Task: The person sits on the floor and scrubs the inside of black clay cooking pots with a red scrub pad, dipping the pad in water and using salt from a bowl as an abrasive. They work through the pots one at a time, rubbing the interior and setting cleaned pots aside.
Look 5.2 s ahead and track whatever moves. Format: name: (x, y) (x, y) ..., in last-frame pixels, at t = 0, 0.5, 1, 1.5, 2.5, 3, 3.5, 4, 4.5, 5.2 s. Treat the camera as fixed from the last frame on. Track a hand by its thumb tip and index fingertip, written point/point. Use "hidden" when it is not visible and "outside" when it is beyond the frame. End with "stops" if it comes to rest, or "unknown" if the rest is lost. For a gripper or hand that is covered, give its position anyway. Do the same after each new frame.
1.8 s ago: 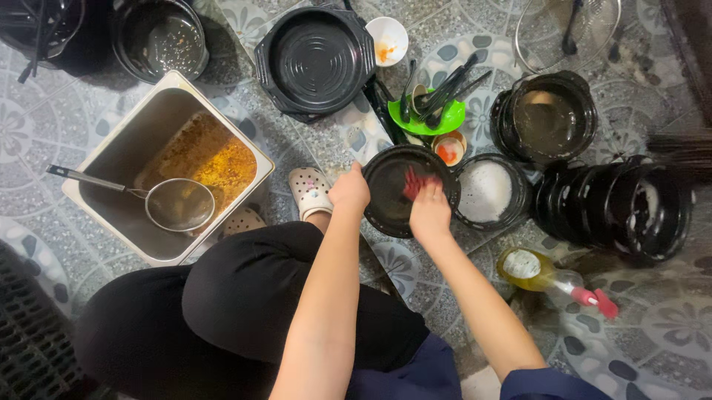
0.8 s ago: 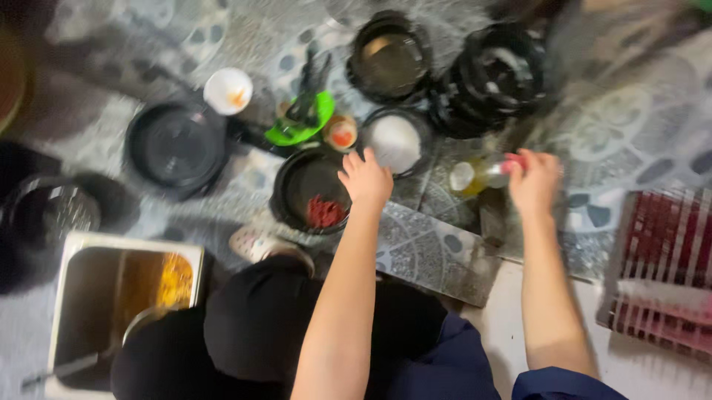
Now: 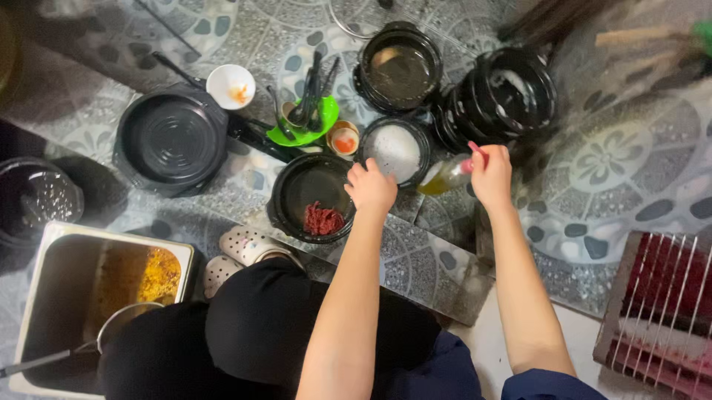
right hand: (476, 152)/(478, 154) (494, 150)/(480, 152) (491, 152)/(475, 154) (481, 148)/(466, 156) (484, 143)/(469, 153) (479, 135)/(468, 151) (484, 135)/(476, 155) (478, 129)/(473, 152) (476, 124)/(470, 151) (482, 122)/(469, 152)

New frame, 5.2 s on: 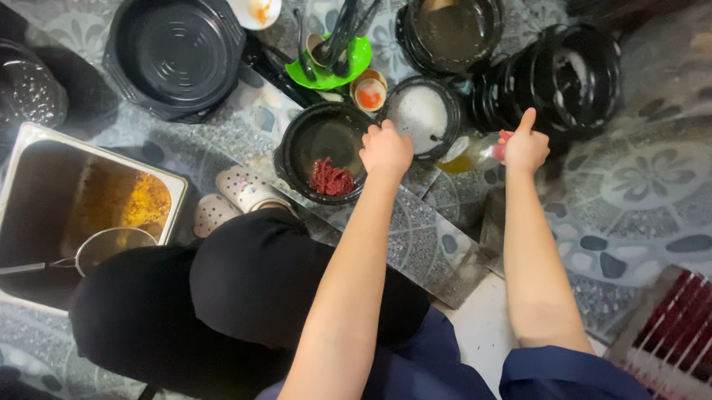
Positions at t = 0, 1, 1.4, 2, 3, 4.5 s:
dish soap bottle with red pump: (472, 153) (474, 154) (470, 153) (478, 157) (520, 186) (522, 186)
left hand: (408, 138)/(389, 130) (404, 142)/(385, 133) (403, 141)/(384, 132) (411, 137)/(390, 127) (375, 137)/(356, 130) (350, 179)/(335, 152)
right hand: (531, 107)/(505, 137) (529, 107)/(504, 139) (524, 105)/(501, 138) (553, 117)/(522, 136) (571, 177)/(583, 180) (429, 166)/(426, 145)

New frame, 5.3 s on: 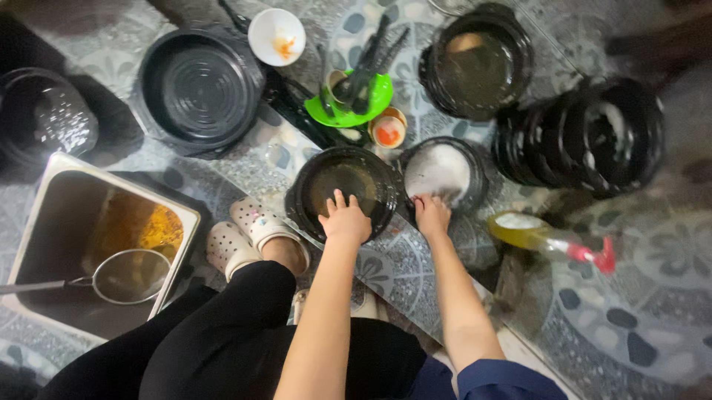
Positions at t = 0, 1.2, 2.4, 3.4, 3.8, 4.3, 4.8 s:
red scrub pad: (421, 200) (411, 184) (421, 189) (417, 186) (413, 190) (416, 192) (415, 178)
right hand: (416, 198)/(418, 194) (414, 182)/(412, 179) (436, 172)/(434, 180) (423, 170)/(428, 179) (415, 186)/(418, 178) (413, 189)/(420, 180) (412, 192)/(416, 175)

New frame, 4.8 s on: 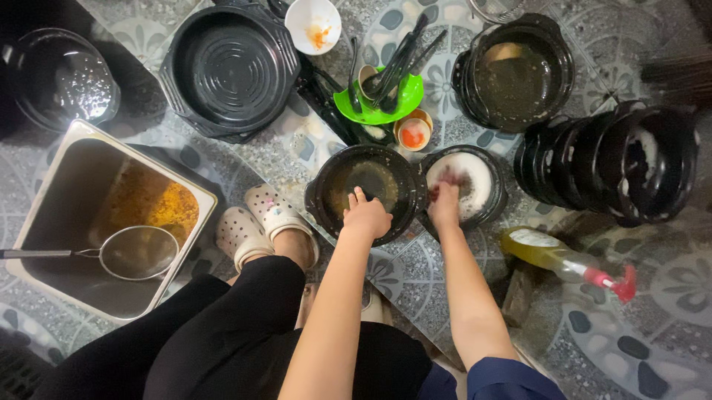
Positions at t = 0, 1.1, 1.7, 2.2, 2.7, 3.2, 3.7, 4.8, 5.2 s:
red scrub pad: (442, 184) (439, 201) (440, 202) (440, 202) (441, 193) (441, 202) (438, 203) (410, 197) (351, 209)
left hand: (390, 218)/(375, 204) (395, 218)/(380, 207) (397, 218)/(380, 208) (399, 218)/(382, 206) (399, 221)/(382, 208) (400, 220)/(382, 209) (399, 219)/(381, 209) (350, 177)/(348, 172) (317, 182)/(310, 179)
right hand: (429, 197)/(436, 181) (432, 188)/(432, 187) (438, 193)/(437, 192) (435, 188)/(436, 191) (439, 189)/(437, 192) (433, 194)/(435, 189) (425, 196)/(434, 190) (415, 186)/(406, 184) (360, 230)/(347, 215)

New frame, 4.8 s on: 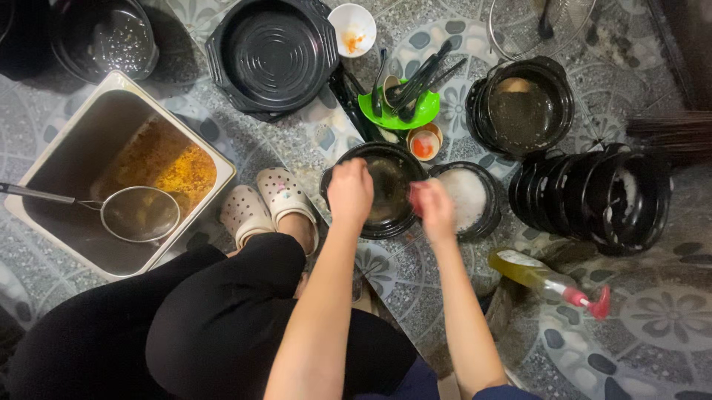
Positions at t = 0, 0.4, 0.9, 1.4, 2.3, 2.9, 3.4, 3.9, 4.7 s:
red scrub pad: (417, 198) (360, 201) (396, 167) (354, 179) (354, 178) (392, 198) (372, 168) (372, 204) (397, 193)
left hand: (366, 170)/(364, 165) (332, 171)/(324, 168) (332, 174)/(324, 175) (335, 173)/(326, 177) (334, 174)/(326, 176) (335, 174)/(324, 175) stops
right hand: (424, 188)/(414, 185) (365, 222)/(355, 206) (392, 182)/(395, 173) (360, 205)/(346, 189) (353, 207)/(341, 187) (390, 216)/(388, 197) (366, 190)/(358, 170) (372, 234)/(368, 212) (392, 217)/(397, 192)

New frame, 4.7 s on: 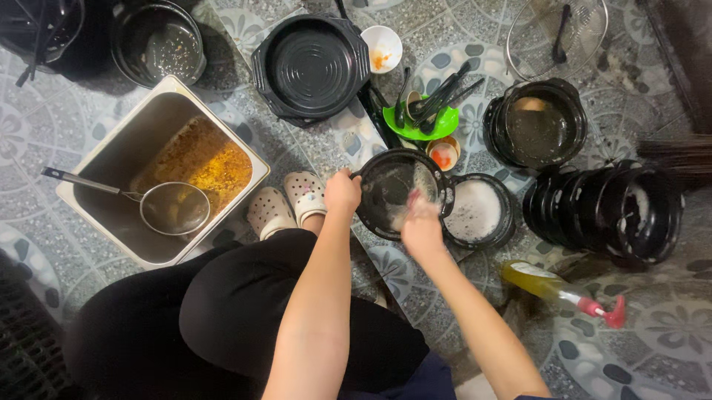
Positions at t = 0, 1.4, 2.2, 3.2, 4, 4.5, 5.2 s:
red scrub pad: (416, 199) (364, 194) (385, 168) (417, 177) (382, 202) (409, 172) (383, 174)
left hand: (359, 177)/(350, 174) (356, 182)/(349, 175) (354, 189)/(351, 179) (351, 193)/(350, 174) (355, 190)/(349, 173) (353, 193)/(349, 174) (359, 183)/(349, 179)
right hand: (411, 221)/(417, 198) (368, 219)/(359, 191) (370, 193)/(382, 159) (401, 206)/(430, 175) (377, 223)/(370, 209) (407, 195)/(404, 173) (374, 198)/(373, 168)

